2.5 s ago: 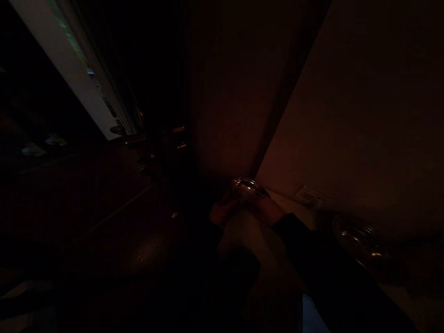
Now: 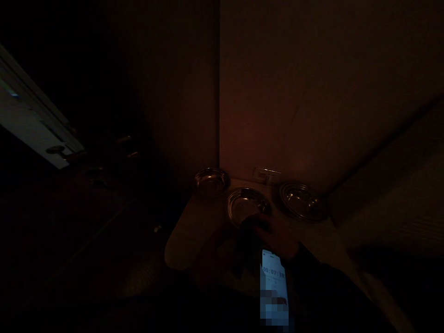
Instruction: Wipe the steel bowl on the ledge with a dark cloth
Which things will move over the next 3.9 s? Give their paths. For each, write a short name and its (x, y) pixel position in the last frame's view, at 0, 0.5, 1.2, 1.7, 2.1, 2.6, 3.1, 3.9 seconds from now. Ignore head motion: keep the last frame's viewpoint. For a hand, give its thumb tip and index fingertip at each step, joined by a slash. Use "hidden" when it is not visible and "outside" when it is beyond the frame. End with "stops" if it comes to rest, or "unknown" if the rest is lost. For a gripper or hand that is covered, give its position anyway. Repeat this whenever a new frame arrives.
dark cloth: (248, 242) (241, 240) (266, 210) (237, 213) (237, 216) (239, 218) (243, 207) (241, 224)
left hand: (238, 249)/(229, 224) (231, 225)/(235, 222) (227, 220)/(225, 218) (229, 211)/(230, 211) (228, 212)/(230, 213) (230, 213)/(232, 213) (230, 213)/(232, 211) (226, 210)/(228, 209)
right hand: (252, 227)/(243, 221) (245, 235)/(237, 221) (268, 211)/(263, 202) (239, 222)/(232, 218) (236, 219)/(232, 216) (237, 220)/(232, 216) (243, 207)/(239, 204) (242, 228)/(235, 228)

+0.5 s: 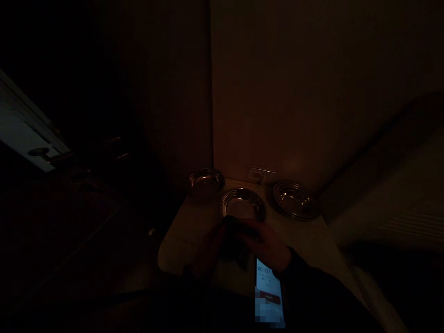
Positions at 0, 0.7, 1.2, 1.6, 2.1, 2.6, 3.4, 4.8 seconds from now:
dark cloth: (234, 240) (260, 210) (232, 214) (232, 216) (234, 218) (238, 207) (236, 224) (240, 210)
left hand: (225, 225)/(229, 222) (221, 221)/(219, 219) (224, 212)/(225, 211) (223, 212)/(225, 213) (224, 213)/(226, 214) (225, 213)/(226, 212) (221, 210)/(223, 210) (225, 214)/(227, 211)
right hand: (238, 235)/(231, 222) (262, 211)/(257, 201) (234, 222)/(227, 219) (231, 220)/(227, 216) (232, 221)/(227, 216) (238, 208)/(234, 204) (237, 228)/(230, 228) (240, 207)/(237, 202)

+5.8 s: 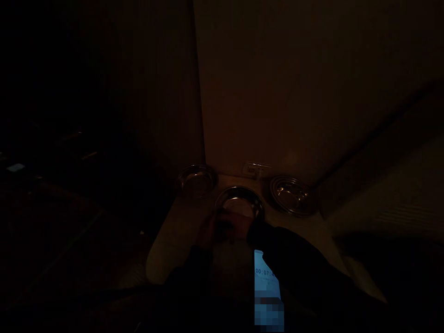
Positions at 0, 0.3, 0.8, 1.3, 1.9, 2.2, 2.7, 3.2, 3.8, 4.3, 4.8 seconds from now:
shallow steel bowl: (240, 212) (239, 211) (241, 211) (239, 211) (241, 213) (242, 217) (239, 216) (238, 218) (236, 214) (239, 215) (241, 223)
dark cloth: (225, 228) (243, 228) (237, 229) (236, 230) (233, 232) (238, 227) (227, 218) (235, 233) (236, 231) (244, 230) (231, 229)
right hand: (225, 235)/(215, 228) (254, 240)/(246, 242) (243, 242)/(232, 234) (239, 241)/(225, 231) (246, 242)/(234, 234) (242, 237)/(230, 233) (225, 219)/(221, 214) (243, 249)/(230, 239) (246, 246)/(232, 237) (244, 247)/(235, 238) (233, 237)/(224, 233)

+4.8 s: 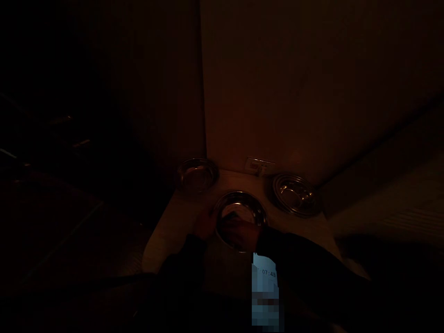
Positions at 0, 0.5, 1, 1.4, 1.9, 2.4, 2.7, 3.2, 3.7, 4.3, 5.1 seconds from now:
shallow steel bowl: (240, 220) (241, 217) (240, 221) (238, 214) (239, 217) (243, 228) (237, 221) (235, 220) (236, 216) (233, 215) (228, 210)
dark cloth: (230, 226) (227, 215) (233, 241) (238, 233) (248, 212) (246, 196) (227, 205) (223, 216) (236, 223) (273, 215) (268, 218)
left hand: (217, 208)/(220, 206) (217, 209)/(219, 206) (218, 205)/(220, 205) (219, 206)/(218, 203) (218, 211)/(219, 200) (221, 212)/(225, 205) (215, 213)/(218, 202) (212, 216)/(214, 208) (214, 212)/(213, 206) (229, 246)/(238, 237) (217, 208)/(217, 202)
right hand: (231, 234)/(223, 230) (228, 219)/(221, 208) (239, 254)/(226, 240) (236, 246)/(228, 234) (258, 220)/(250, 219) (252, 207)/(242, 204) (231, 213)/(225, 211) (224, 216)/(219, 210) (234, 219)/(225, 210) (285, 218)/(278, 202) (277, 219)/(271, 206)

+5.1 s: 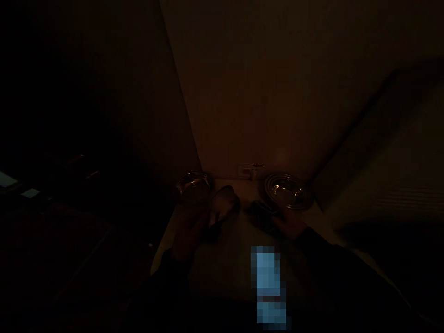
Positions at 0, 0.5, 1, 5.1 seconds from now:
dark cloth: (262, 216) (231, 204) (231, 206) (233, 196)
left hand: (207, 211)/(210, 207) (219, 207)/(222, 208) (221, 204)/(228, 206) unknown
right hand: (270, 216)/(264, 205) (234, 217)/(223, 201) (234, 215)/(224, 200) (234, 227)/(223, 205)

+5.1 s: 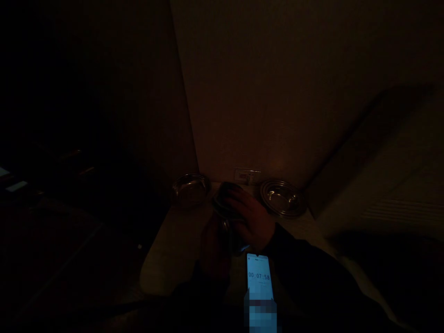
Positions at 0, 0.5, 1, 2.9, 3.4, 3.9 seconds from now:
dark cloth: (231, 202) (231, 204) (232, 205) (243, 206) (245, 206) (240, 211)
right hand: (231, 232)/(221, 210) (235, 230)/(226, 206) (234, 224)/(228, 198) (243, 219)/(240, 196) (247, 225)/(245, 203) (247, 231)/(239, 208)

